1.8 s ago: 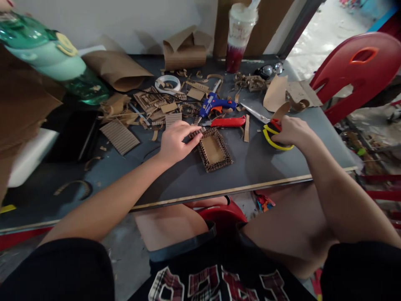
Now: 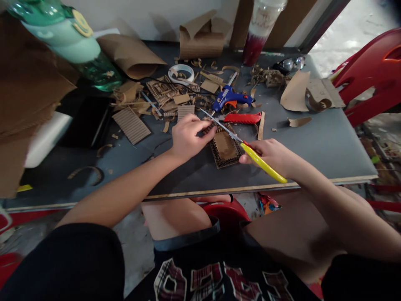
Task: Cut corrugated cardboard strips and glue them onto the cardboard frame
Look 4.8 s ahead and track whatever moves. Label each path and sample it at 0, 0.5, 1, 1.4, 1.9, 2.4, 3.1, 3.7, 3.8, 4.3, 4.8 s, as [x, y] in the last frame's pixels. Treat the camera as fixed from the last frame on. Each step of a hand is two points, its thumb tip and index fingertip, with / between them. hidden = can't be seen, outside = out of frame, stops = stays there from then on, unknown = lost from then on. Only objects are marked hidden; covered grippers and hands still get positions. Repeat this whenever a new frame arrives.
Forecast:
scissors with yellow and red handles: [242, 144] [267, 119] [285, 112] [290, 115] stops
thin corrugated cardboard strip: [206, 130] [206, 129] [208, 130] [211, 128] [217, 126] stops
left hand: [215, 127]/[211, 126] [216, 126]/[214, 119] [221, 131]/[216, 120] [219, 134]/[216, 120] [201, 121]/[210, 123] [205, 128]/[215, 132] [207, 129]/[214, 136] [207, 128]/[216, 134] [207, 127]/[216, 134] [204, 128]/[215, 135] [205, 129]/[213, 138]
right hand: [231, 156]/[254, 161] [259, 128]/[274, 137] [269, 117]/[274, 116] [219, 125]/[221, 128] [228, 128]/[229, 132] [222, 130]/[225, 133] [231, 129]/[223, 133] [231, 130]/[223, 134] stops

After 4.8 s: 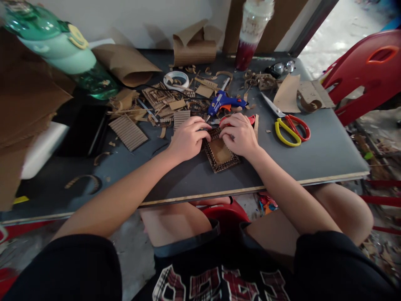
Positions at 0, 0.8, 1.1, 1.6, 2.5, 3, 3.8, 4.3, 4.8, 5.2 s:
large corrugated cardboard sheet: [316, 93] [316, 93] [316, 93] [316, 93] [320, 92] [321, 92] [238, 94] [217, 123] [221, 131] [222, 148]
left hand: [201, 134]/[209, 141] [196, 127]/[207, 127] [184, 126]/[199, 120] [189, 131]/[195, 137] [188, 129]/[201, 129] [191, 128]/[202, 129] [209, 132]/[211, 128] [211, 133]/[208, 137] [214, 142]/[212, 144] [212, 150]/[207, 153]
right hand: [224, 133]/[219, 139] [230, 127]/[223, 132] [237, 111]/[230, 106] [225, 109]/[231, 102] [314, 70]/[311, 69] [307, 95]/[336, 86] [256, 101]/[262, 98] [245, 285]/outside [273, 161]/[279, 160] [291, 125]/[300, 127]

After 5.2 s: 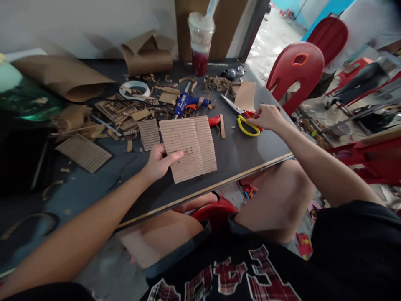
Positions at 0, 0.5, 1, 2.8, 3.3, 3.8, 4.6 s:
scissors with yellow and red handles: [242, 114] [248, 102] [227, 117] [232, 126] stops
large corrugated cardboard sheet: [189, 148] [187, 142] [183, 142] [176, 128] [171, 120] [174, 125] [175, 114]
left hand: [183, 152]/[180, 156] [180, 147]/[179, 141] [174, 142]/[173, 129] [158, 120]/[156, 119] [159, 124]/[155, 117] [163, 123]/[156, 119] [150, 117]/[157, 118]
right hand: [250, 118]/[257, 119] [246, 117]/[255, 110] [227, 128]/[231, 130] unknown

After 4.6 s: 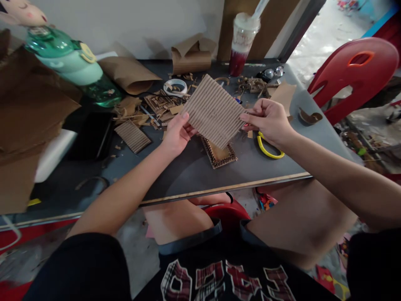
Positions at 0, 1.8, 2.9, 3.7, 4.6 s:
scissors with yellow and red handles: [263, 132] [274, 115] [256, 128] hidden [251, 137]
large corrugated cardboard sheet: [214, 111] [198, 125] [189, 110] [199, 109] [197, 109]
left hand: [188, 113]/[192, 114] [187, 110]/[192, 120] [175, 105]/[175, 114] [193, 114]/[186, 114] [193, 114]/[188, 116]
right hand: [234, 119]/[258, 116] [280, 123]/[265, 129] [263, 141]/[249, 143] unknown

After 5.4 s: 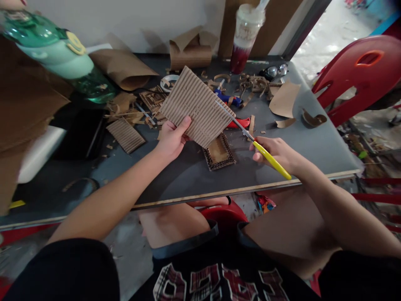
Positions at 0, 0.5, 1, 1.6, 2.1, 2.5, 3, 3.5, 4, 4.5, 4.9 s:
scissors with yellow and red handles: [253, 141] [251, 142] [252, 143] [252, 142] [252, 143] [255, 142] [254, 144] [256, 149] stops
large corrugated cardboard sheet: [197, 108] [192, 115] [192, 112] [194, 113] [193, 113] [193, 113] [194, 114] [192, 112] [193, 113] [199, 118] [199, 120]
left hand: [192, 118]/[188, 118] [194, 124]/[190, 117] [195, 124]/[189, 113] [197, 126]/[191, 114] [197, 127]/[188, 112] [197, 127]/[188, 110] [197, 129]/[190, 111] [197, 132]/[190, 115] [198, 132]/[192, 114] [204, 138]/[199, 118] [205, 138]/[200, 120]
right hand: [248, 153]/[253, 153] [250, 165]/[249, 153] [256, 164]/[251, 155] [256, 161]/[250, 154] [250, 164]/[251, 154] [257, 163]/[253, 155] [254, 167]/[253, 156] [245, 158]/[257, 161] [241, 156]/[261, 163] [240, 160]/[255, 158] [239, 153]/[261, 161]

